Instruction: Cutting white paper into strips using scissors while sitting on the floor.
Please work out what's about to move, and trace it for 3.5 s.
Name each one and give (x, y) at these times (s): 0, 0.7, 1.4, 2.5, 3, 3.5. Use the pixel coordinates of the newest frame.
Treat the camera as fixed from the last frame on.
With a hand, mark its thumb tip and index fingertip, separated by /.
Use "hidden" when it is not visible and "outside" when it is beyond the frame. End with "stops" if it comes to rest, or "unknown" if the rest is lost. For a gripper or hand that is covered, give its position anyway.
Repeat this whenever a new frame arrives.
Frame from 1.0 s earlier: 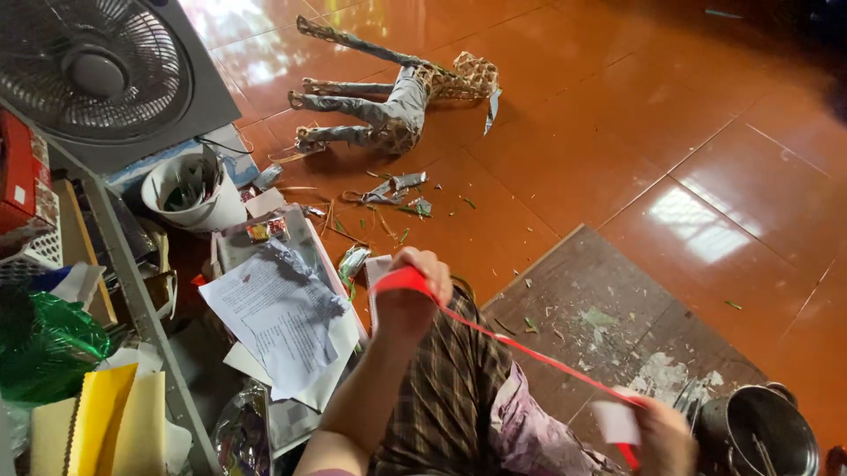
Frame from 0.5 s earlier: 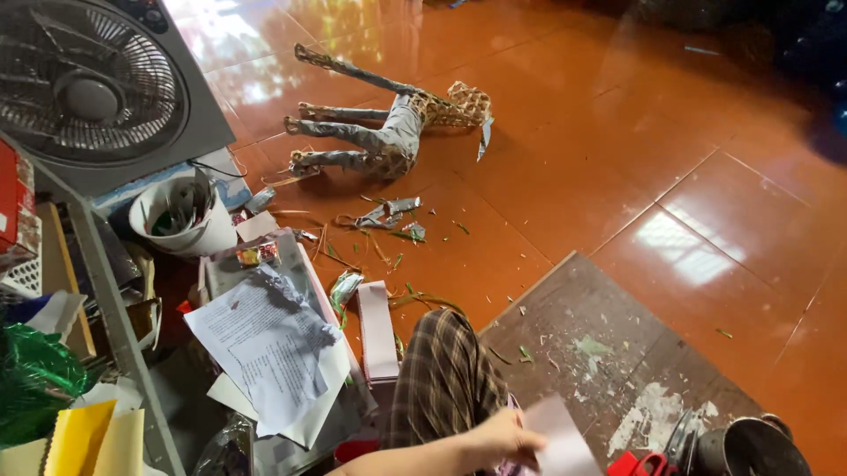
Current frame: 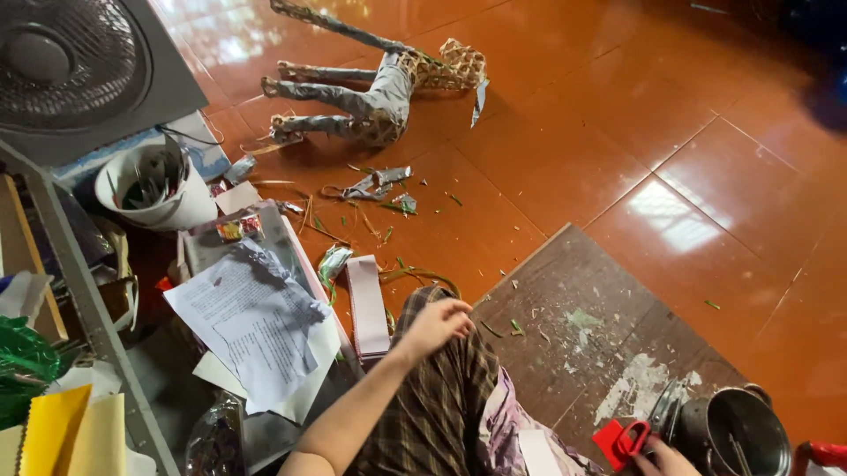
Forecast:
woven bamboo animal figure partly covered in paper: (388, 93) (388, 93) (388, 93) (414, 117) (431, 148) (570, 218)
left hand: (464, 320)/(472, 310) (364, 211)/(360, 201) (375, 162)/(378, 134) (422, 193)/(428, 183) (366, 222)/(351, 213) (531, 281)/(508, 283)
right hand: (618, 443)/(619, 430) (509, 338)/(518, 347) (502, 342)/(507, 351) (497, 357)/(503, 366) (498, 358)/(506, 366) (524, 361)/(518, 360)

